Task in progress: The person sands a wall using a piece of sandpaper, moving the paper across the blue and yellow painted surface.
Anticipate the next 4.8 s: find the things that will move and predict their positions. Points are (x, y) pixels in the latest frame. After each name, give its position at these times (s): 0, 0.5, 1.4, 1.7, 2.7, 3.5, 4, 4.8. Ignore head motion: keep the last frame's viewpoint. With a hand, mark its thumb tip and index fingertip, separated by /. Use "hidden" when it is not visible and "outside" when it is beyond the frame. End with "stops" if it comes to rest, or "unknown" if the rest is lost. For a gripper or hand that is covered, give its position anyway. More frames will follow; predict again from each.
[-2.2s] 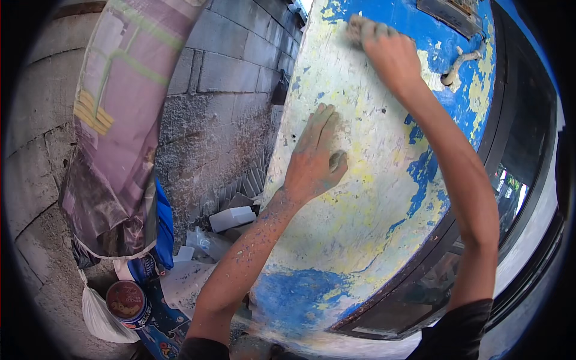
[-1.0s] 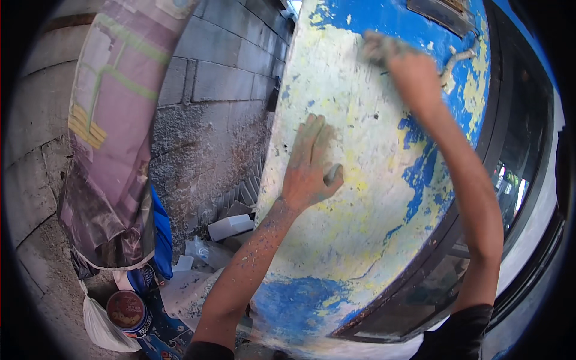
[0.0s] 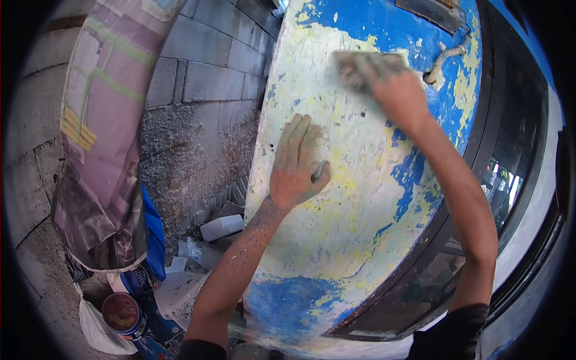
piece of sandpaper: (364, 67) (309, 56) (306, 20) (291, 30) outside outside outside outside
left hand: (322, 159)/(315, 122) (324, 158)/(317, 124) (327, 160)/(322, 126) (322, 157)/(317, 124) (335, 166)/(334, 137) (330, 172)/(331, 144) (330, 171)/(332, 143) (329, 175)/(331, 149)
right hand: (377, 59)/(373, 47) (327, 61)/(325, 55) (316, 34)/(313, 25) (297, 37)/(286, 33) outside outside outside outside

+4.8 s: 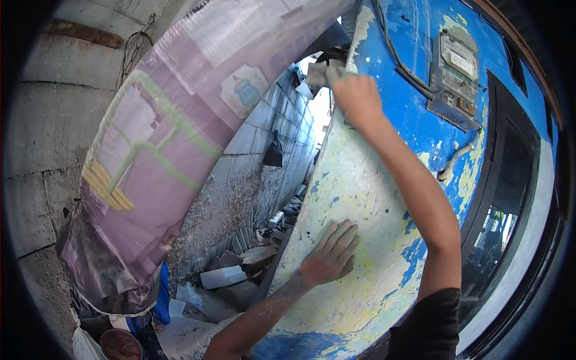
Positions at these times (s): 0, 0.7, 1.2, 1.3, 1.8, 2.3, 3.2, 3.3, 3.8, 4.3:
piece of sandpaper: (324, 75) (336, 78) (327, 91) (342, 91) (329, 70) (339, 52) (327, 45) (300, 84) (298, 335) (345, 307)
left hand: (353, 254)/(359, 235) (358, 254)/(363, 236) (351, 265)/(352, 243) (349, 263)/(352, 238) (348, 275)/(352, 245) (348, 282)/(353, 248) (352, 286)/(358, 251) (335, 292)/(339, 267) outside/(311, 341) (336, 316)/(349, 296)
right hand: (342, 73)/(340, 67) (350, 85)/(348, 83) (335, 96)/(336, 90) (354, 96)/(355, 90) (341, 76)/(340, 75) (351, 57)/(346, 51) (340, 51)/(327, 36) (305, 88)/(294, 80) (310, 338)/(303, 333) (340, 325)/(338, 310)

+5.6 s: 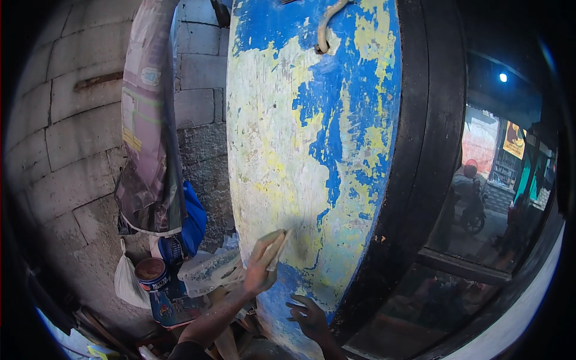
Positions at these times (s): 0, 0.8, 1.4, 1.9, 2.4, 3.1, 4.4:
piece of sandpaper: (278, 249) (312, 270) (305, 42) (304, 21) (298, 34) hidden (268, 37)
left hand: (276, 252)/(284, 232) (315, 279)/(313, 256) (295, 66)/(293, 39) (295, 45)/(296, 28) (284, 50)/(286, 43) (278, 38)/(278, 32) (267, 50)/(266, 47)
right hand: (292, 308)/(292, 298) (307, 272)/(319, 250) (297, 49)/(302, 55) (296, 28)/(305, 31) (288, 36)/(294, 44) (279, 25)/(288, 35) (266, 42)/(278, 52)

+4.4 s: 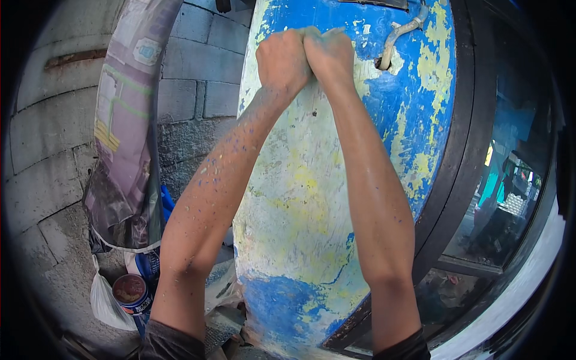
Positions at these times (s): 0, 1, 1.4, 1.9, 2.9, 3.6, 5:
piece of sandpaper: (312, 32) (317, 47) (314, 31) (302, 30) (288, 14) (284, 120) (338, 49)
left hand: (310, 48)/(306, 43) (297, 62)/(296, 55) (299, 49)/(297, 43) (287, 45)/(285, 39) (273, 33)/(271, 27) (269, 140)/(272, 106) (325, 77)/(328, 71)
right hand: (311, 38)/(317, 52) (302, 46)/(305, 53) (303, 34)/(307, 41) (282, 33)/(291, 41) (273, 20)/(281, 27) (269, 146)/(267, 134) (335, 48)/(336, 59)

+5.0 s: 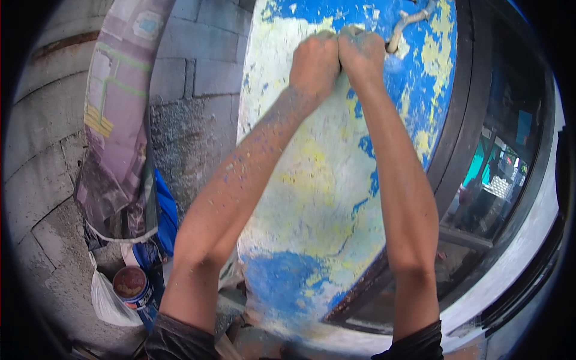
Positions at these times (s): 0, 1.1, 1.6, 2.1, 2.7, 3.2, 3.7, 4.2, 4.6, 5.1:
piece of sandpaper: (347, 32) (338, 26) (335, 23) (338, 26) (333, 15) (335, 27) (318, 22) hidden hidden hidden
left hand: (332, 58)/(335, 52) (325, 51)/(324, 48) (323, 44)/(321, 41) (326, 42)/(321, 41) (320, 36)/(319, 33) (324, 46)/(324, 44) (312, 38)/(309, 38) (301, 36)/(297, 35) (291, 34)/(289, 35) (273, 32)/(272, 33)
right hand: (344, 31)/(343, 41) (339, 28)/(336, 41) (337, 22)/(338, 37) (335, 20)/(339, 32) (333, 13)/(328, 24) (337, 18)/(335, 33) (317, 14)/(321, 25) (306, 12)/(312, 24) (299, 9)/(304, 19) (281, 8)/(286, 16)

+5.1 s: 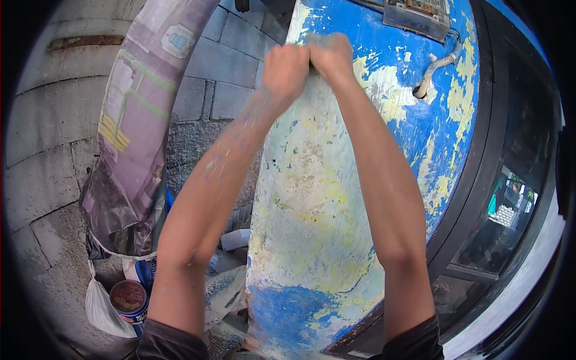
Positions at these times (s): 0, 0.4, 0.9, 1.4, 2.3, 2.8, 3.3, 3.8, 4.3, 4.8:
piece of sandpaper: hidden hidden (320, 60) (318, 58) (320, 50) (328, 79) (307, 63) (312, 42) (243, 52) (321, 110)
left hand: (308, 63)/(306, 63) (298, 69)/(297, 71) (304, 77)/(304, 76) (311, 53)/(314, 46) (315, 47)/(315, 44) (320, 65)/(310, 60) (300, 56)/(298, 54) (302, 61)/(298, 60) (246, 69)/(246, 63) (307, 113)/(324, 91)
right hand: (317, 38)/(320, 47) (310, 45)/(314, 56) (322, 49)/(320, 65) (328, 33)/(332, 42) (324, 25)/(327, 34) (319, 40)/(319, 51) (302, 34)/(306, 43) (310, 37)/(309, 50) (230, 51)/(247, 57) (301, 249)/(304, 237)

